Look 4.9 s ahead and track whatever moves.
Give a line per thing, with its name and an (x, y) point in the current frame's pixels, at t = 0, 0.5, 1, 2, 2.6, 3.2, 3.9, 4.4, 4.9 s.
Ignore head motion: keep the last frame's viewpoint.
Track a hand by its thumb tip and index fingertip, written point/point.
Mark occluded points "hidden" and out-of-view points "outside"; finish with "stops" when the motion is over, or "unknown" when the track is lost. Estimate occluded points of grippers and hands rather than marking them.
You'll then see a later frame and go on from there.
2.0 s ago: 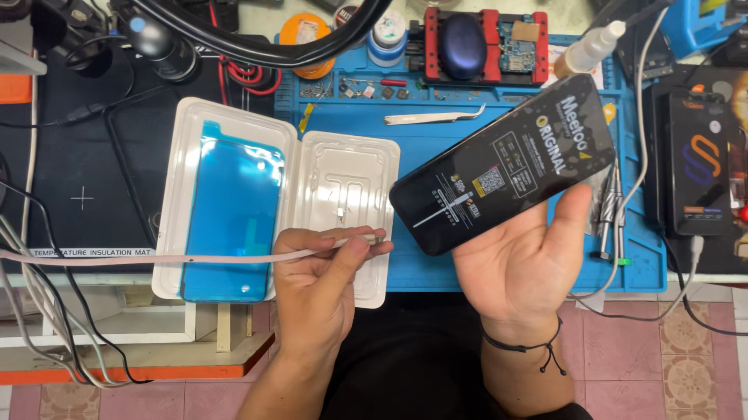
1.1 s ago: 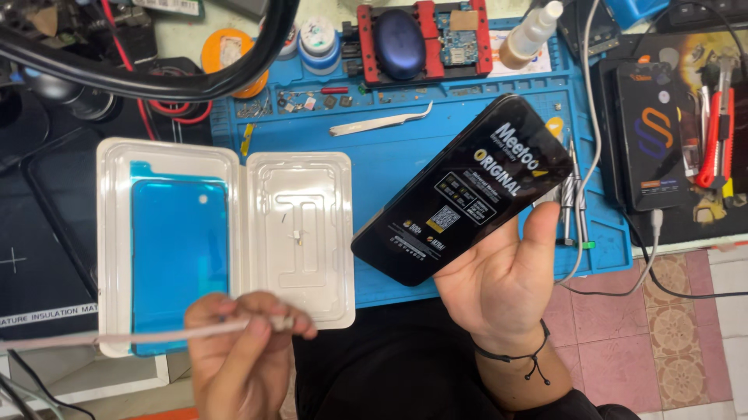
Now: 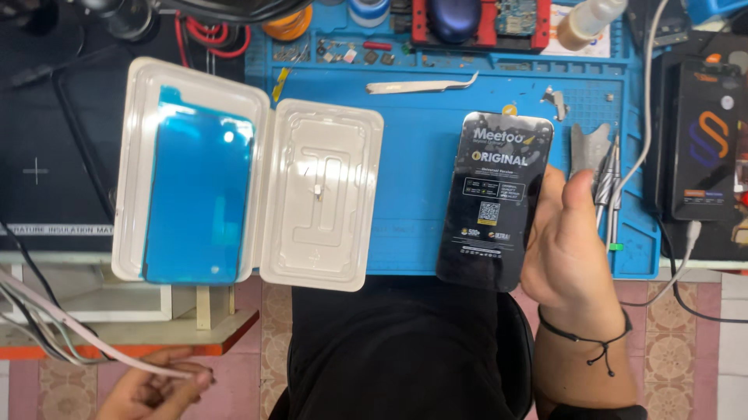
black smartphone with printed screen film: (494, 201) (472, 202) (473, 207) (497, 198) (505, 197) (510, 196) (511, 195) (497, 192) (489, 190)
pale pink charging cable: (99, 345) (38, 364) (38, 364) hidden hidden hidden hidden hidden hidden
left hand: (202, 381)/(191, 355) (133, 399)/(110, 381) (448, 384)/(434, 313) (514, 289)/(462, 200) (530, 292)/(475, 196) (531, 290)/(488, 201) (497, 291)/(469, 192) (486, 290)/(461, 195) (485, 288)/(459, 196)
right hand: (602, 166)/(504, 144) (549, 164)/(473, 162) (571, 186)/(522, 169) (615, 235)/(555, 189) (653, 240)/(564, 189) (670, 258)/(562, 191) (524, 213)/(529, 198) (482, 218)/(487, 200) (478, 212)/(484, 198)

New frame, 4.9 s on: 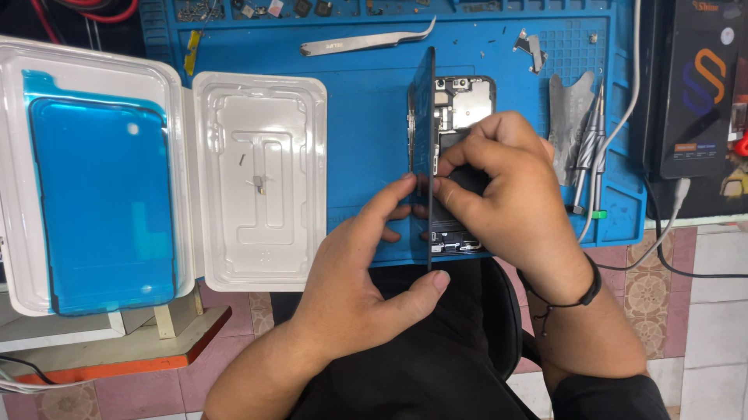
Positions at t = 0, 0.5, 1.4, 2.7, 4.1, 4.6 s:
black smartphone with printed screen film: (446, 163) (446, 160) (442, 160) (437, 163) (446, 149) (445, 147)
right hand: (438, 188)/(445, 172) (439, 183)/(446, 168) (433, 165)/(431, 143) (436, 153)/(436, 141) (426, 189)/(431, 151) (426, 177)/(429, 148)

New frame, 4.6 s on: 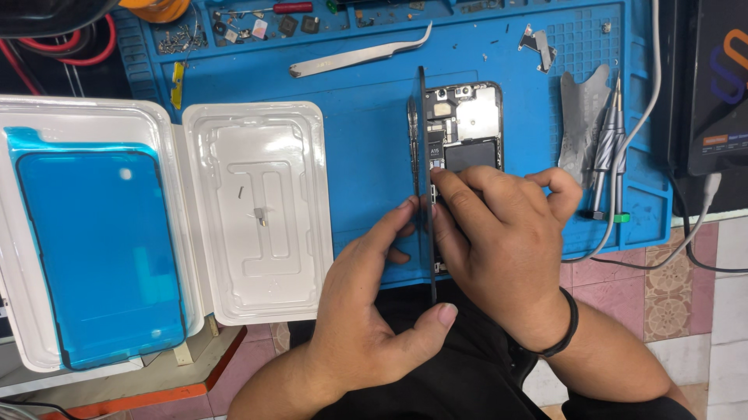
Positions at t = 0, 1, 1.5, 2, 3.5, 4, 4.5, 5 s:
right hand: (435, 202)/(436, 173) (432, 205)/(433, 170) (434, 201)/(435, 163) (434, 203)/(435, 160) (444, 213)/(442, 186) (432, 222)/(440, 178) (443, 226)/(450, 200) (443, 224)/(443, 196)

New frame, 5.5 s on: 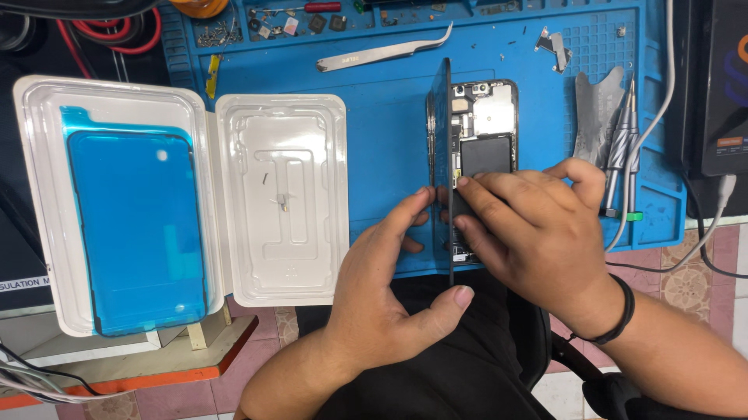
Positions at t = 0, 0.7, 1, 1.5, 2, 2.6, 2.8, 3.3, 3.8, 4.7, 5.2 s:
right hand: (457, 218)/(464, 183) (460, 218)/(467, 177) (474, 213)/(467, 177) (461, 213)/(464, 177) (457, 219)/(460, 178) (466, 211)/(467, 182) (463, 215)/(463, 186) (461, 219)/(463, 181) (464, 218)/(463, 187) (455, 206)/(460, 161) (449, 201)/(452, 157)

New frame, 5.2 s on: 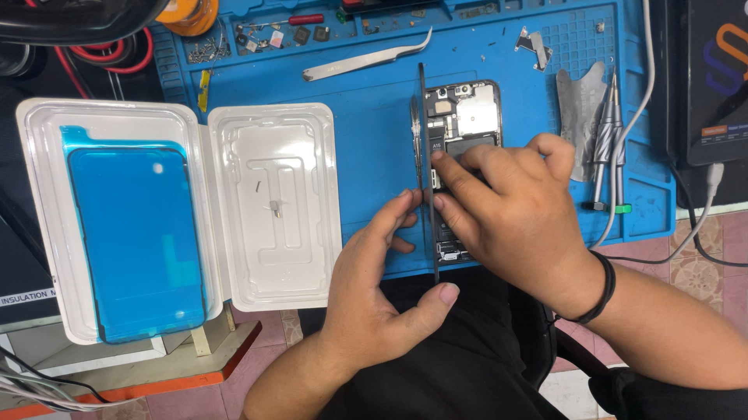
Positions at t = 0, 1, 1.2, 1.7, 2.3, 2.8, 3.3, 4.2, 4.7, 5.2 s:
left hand: (450, 292)/(405, 193) (478, 303)/(409, 194) (472, 287)/(414, 194) (464, 274)/(421, 190) (463, 274)/(417, 186) (465, 270)/(420, 182) (467, 266)/(420, 180) stops
right hand: (435, 199)/(435, 157) (491, 221)/(512, 148) (503, 212)/(517, 153) (501, 207)/(510, 160) (489, 169)/(509, 150) (483, 178)/(509, 150) (484, 173)/(509, 141) stops

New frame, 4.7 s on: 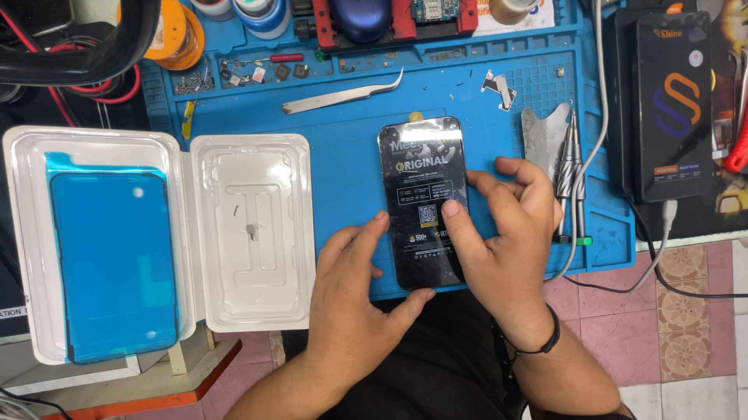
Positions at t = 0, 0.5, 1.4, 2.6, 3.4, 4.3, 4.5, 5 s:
black smartphone with printed screen film: (424, 203) (426, 203) (425, 203) (427, 193) (429, 179) stops
left hand: (430, 295)/(384, 213) (432, 296)/(384, 213) (430, 295)/(382, 213) (427, 286)/(382, 210) (429, 270)/(379, 199) (432, 267)/(383, 204) (430, 264)/(383, 203) (428, 257)/(382, 202)
right hand: (444, 207)/(470, 175) (445, 206)/(471, 175) (444, 207)/(470, 174) (497, 193)/(493, 166) (510, 196)/(500, 173) (513, 203)/(502, 178) (510, 204)/(500, 182) (518, 209)/(501, 182)

